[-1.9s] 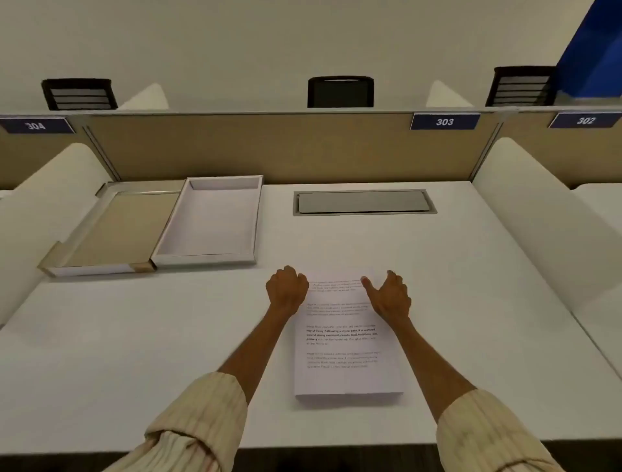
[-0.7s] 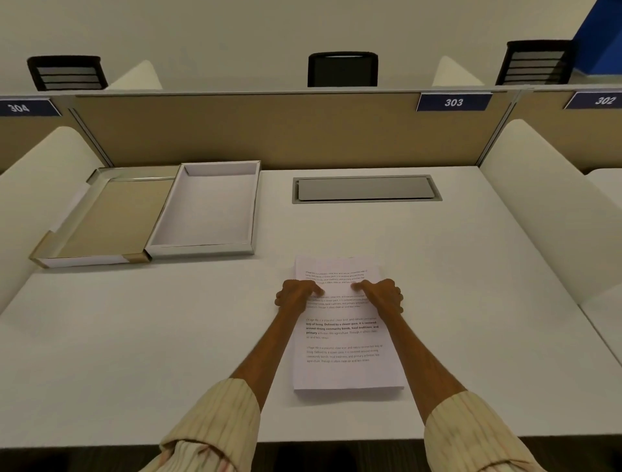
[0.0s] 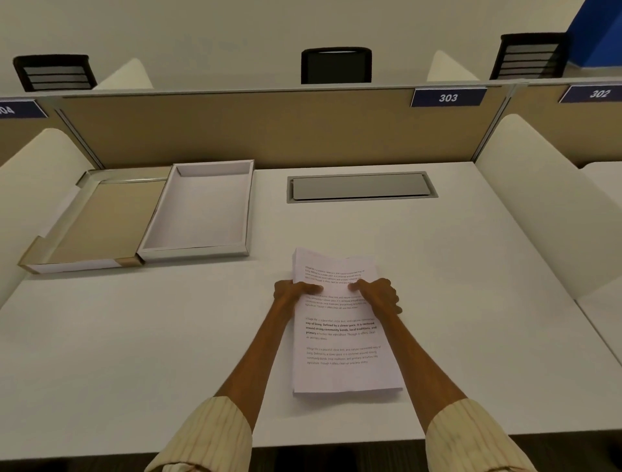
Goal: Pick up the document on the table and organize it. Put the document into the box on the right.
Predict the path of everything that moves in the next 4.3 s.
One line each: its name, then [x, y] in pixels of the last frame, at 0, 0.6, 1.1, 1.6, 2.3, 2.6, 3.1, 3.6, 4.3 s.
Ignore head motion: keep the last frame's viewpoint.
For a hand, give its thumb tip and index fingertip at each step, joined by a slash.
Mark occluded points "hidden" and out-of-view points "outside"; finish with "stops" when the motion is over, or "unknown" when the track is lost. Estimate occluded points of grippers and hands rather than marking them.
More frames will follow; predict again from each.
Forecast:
stack of printed paper: [341, 319] [338, 307] [333, 274] [332, 283] [332, 279] [333, 277] [332, 271] [320, 266] [228, 219]
left hand: [323, 294]/[313, 289] [323, 282]/[317, 261] [308, 255]/[301, 231] [304, 228]/[291, 225] [297, 247]/[289, 237] [312, 263]/[297, 245] [304, 266]/[290, 267] [295, 251]/[276, 252] [203, 202]/[191, 208]
right hand: [351, 287]/[376, 290] [355, 271]/[356, 262] [359, 253]/[371, 237] [390, 230]/[379, 234] [395, 241]/[379, 234] [353, 264]/[365, 248] [364, 266]/[367, 255] [347, 250]/[350, 253] [254, 202]/[264, 214]

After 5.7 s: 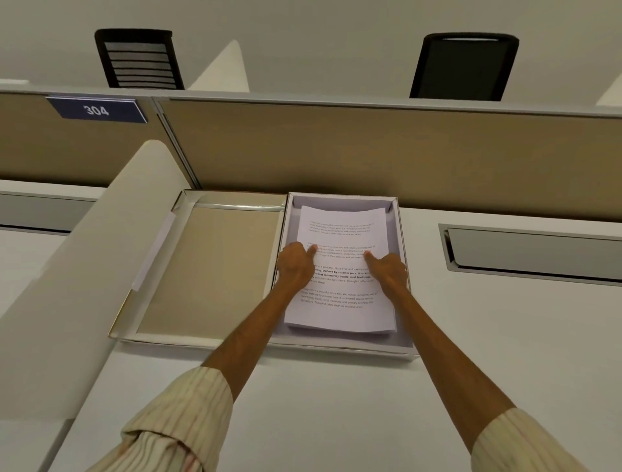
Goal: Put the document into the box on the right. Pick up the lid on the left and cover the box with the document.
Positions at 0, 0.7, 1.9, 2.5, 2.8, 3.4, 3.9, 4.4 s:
stack of printed paper: [342, 265] [343, 267] [337, 279] stops
gold-edged box lid: [212, 268] [212, 268] [212, 268] [213, 270] [207, 267] [197, 243] [274, 221] [303, 235]
left hand: [315, 245]/[303, 256] [309, 255]/[299, 257] [197, 343]/[212, 330] [183, 345]/[183, 334] [154, 320]/[93, 321] [155, 295]/[120, 293] [274, 299]/[231, 274] [265, 272]/[259, 291]
right hand: [367, 251]/[377, 261] [370, 269]/[378, 265] [238, 340]/[239, 325] [248, 349]/[246, 355] [246, 346]/[247, 361] [224, 280]/[220, 292] [257, 187]/[285, 188] [322, 218]/[348, 205]

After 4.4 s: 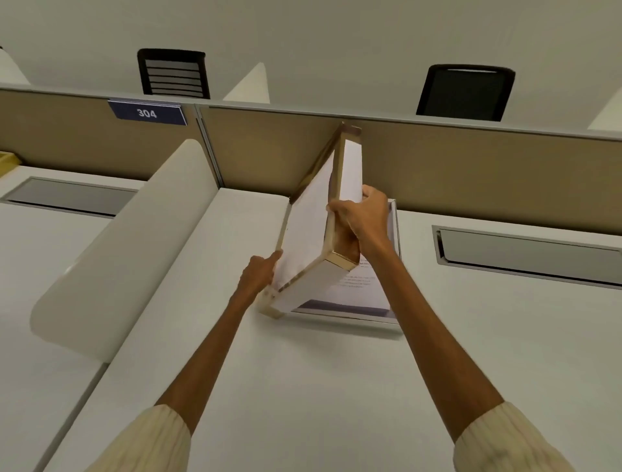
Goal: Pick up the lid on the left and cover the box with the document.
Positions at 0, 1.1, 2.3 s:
gold-edged box lid: [313, 224] [346, 256] [344, 263]
left hand: [280, 248]/[272, 268] [301, 267]/[286, 271] [294, 225]/[290, 229]
right hand: [330, 199]/[351, 192] [404, 270]/[401, 284] [402, 230]/[400, 240]

